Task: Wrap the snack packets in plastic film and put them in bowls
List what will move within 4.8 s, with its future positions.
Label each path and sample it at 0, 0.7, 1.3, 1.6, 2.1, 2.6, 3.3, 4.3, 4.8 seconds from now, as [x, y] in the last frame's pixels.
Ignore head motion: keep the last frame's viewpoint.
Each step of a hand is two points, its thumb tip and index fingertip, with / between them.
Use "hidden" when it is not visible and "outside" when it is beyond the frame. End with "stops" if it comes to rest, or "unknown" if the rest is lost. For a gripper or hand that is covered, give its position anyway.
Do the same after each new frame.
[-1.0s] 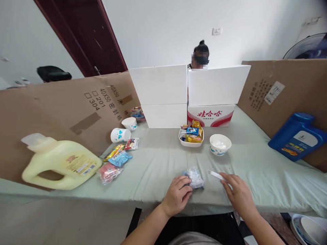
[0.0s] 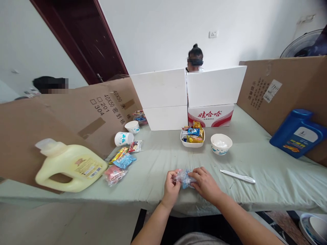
light blue snack packet: [185, 179] [204, 178] [204, 177] [207, 177] [190, 164] [182, 150] hidden [184, 138] [184, 138]
clear plastic film sheet: [182, 178] [203, 176] [203, 188] [203, 191] [197, 186] [194, 183] [191, 181] [192, 191] [191, 181]
left hand: [180, 179]/[178, 177] [191, 174]/[192, 166] [197, 195]/[200, 198] [203, 186]/[207, 172] [180, 153]/[182, 154] [181, 155]/[183, 148] [192, 145]/[190, 135] [196, 178]/[195, 165] [179, 169]/[177, 159]
right hand: [193, 183]/[188, 174] [218, 171]/[216, 162] [214, 196]/[217, 201] [214, 184]/[213, 175] [211, 187]/[211, 177] [210, 187]/[210, 178] [211, 186]/[210, 178] [197, 177]/[192, 172] [200, 179]/[205, 164]

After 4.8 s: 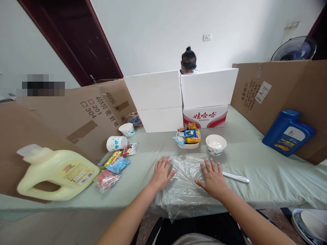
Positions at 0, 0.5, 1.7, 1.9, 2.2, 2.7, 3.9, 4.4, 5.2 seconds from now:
left hand: [175, 171]/[173, 161] [170, 204]/[173, 206] [193, 187]/[196, 177] [197, 195]/[200, 177] [198, 195]/[200, 177] [202, 194]/[199, 173] [160, 181]/[163, 181] [162, 175]/[162, 172] [181, 185]/[177, 172]
right hand: [195, 181]/[200, 165] [223, 206]/[219, 208] [209, 179]/[208, 178] [216, 177]/[218, 176] [206, 173]/[206, 173] [202, 179]/[200, 170] [215, 181]/[214, 183] [211, 174]/[212, 177] [199, 203]/[200, 177]

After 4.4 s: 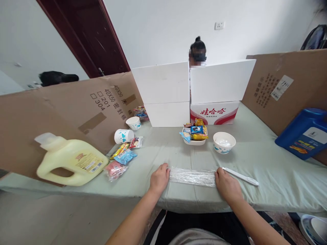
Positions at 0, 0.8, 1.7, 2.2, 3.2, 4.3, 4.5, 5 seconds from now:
clear plastic film sheet: [193, 177] [195, 177] [205, 184] [203, 175] [207, 179] [202, 175] [202, 173] [204, 175]
left hand: [167, 170]/[168, 167] [186, 181]/[183, 167] [201, 189]/[206, 182] [193, 182]/[201, 179] [203, 174]/[207, 171] [197, 176]/[205, 162] [202, 176]/[204, 166] [198, 170]/[202, 167]
right hand: [217, 172]/[218, 175] [203, 200]/[206, 174] [212, 184]/[207, 186] [202, 165]/[202, 164] [217, 203]/[217, 207] [205, 170]/[204, 170] [205, 170]/[205, 171] [201, 178]/[202, 166]

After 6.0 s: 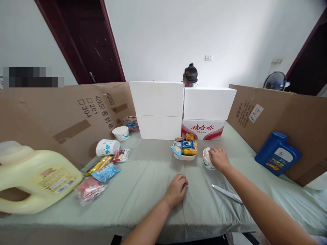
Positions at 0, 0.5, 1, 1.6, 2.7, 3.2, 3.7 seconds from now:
white paper bowl with blue print: [209, 159] [226, 155] [228, 130] [226, 127] stops
white square bowl of snacks: [185, 150] [185, 150] [185, 150] [190, 150] hidden hidden [230, 137]
white paper bowl with blue print: [108, 148] [108, 148] [108, 148] [108, 148] [108, 148] [108, 148] [148, 133]
left hand: [184, 187]/[189, 187] [185, 188]/[189, 190] [184, 187]/[189, 188] [185, 189]/[189, 188] [188, 189]/[190, 188] [140, 147]/[138, 140] [148, 136]/[146, 134]
right hand: [211, 153]/[209, 153] [228, 161]/[225, 161] [226, 138]/[227, 134] [194, 158]/[196, 158] unknown

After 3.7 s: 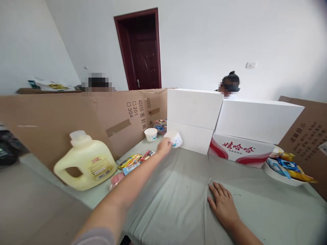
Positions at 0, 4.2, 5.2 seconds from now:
white paper bowl with blue print: [174, 139] [224, 170] [224, 170]
clear plastic bowl: [161, 129] [155, 139] [190, 201]
bunch of wrapped snack packets: [161, 125] [154, 132] [193, 190]
left hand: [174, 144]/[172, 141] [154, 143]/[152, 142] [186, 181]/[180, 179]
right hand: [209, 197]/[209, 186] [210, 197]/[209, 187] [206, 198]/[207, 178]

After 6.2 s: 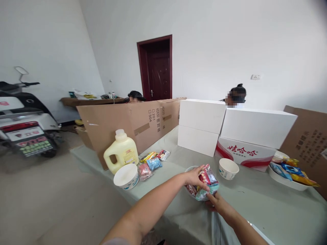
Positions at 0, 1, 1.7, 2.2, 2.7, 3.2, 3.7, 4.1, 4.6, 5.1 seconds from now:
white utility knife: [261, 233] [261, 233] [261, 233] [261, 233] [267, 230] [272, 228] [249, 208] [275, 231] outside outside
clear plastic bowl: [202, 185] [207, 179] [206, 181] [208, 173] [224, 170] stops
bunch of wrapped snack packets: [205, 181] [165, 169] stops
pink snack packet: hidden [208, 181] [206, 183] [201, 161] [215, 191] [227, 207] [225, 210] [226, 209] [221, 207] [224, 208]
clear plastic film sheet: hidden hidden hidden hidden hidden hidden hidden hidden [211, 201] [231, 214]
left hand: [207, 192]/[205, 167] [168, 166]/[160, 156] [192, 173]/[192, 168] [205, 168]/[197, 154] [214, 204]/[213, 183] [221, 214]/[223, 202] [209, 192]/[210, 193] [222, 215]/[221, 202] [196, 197]/[199, 188] [212, 210]/[215, 216]

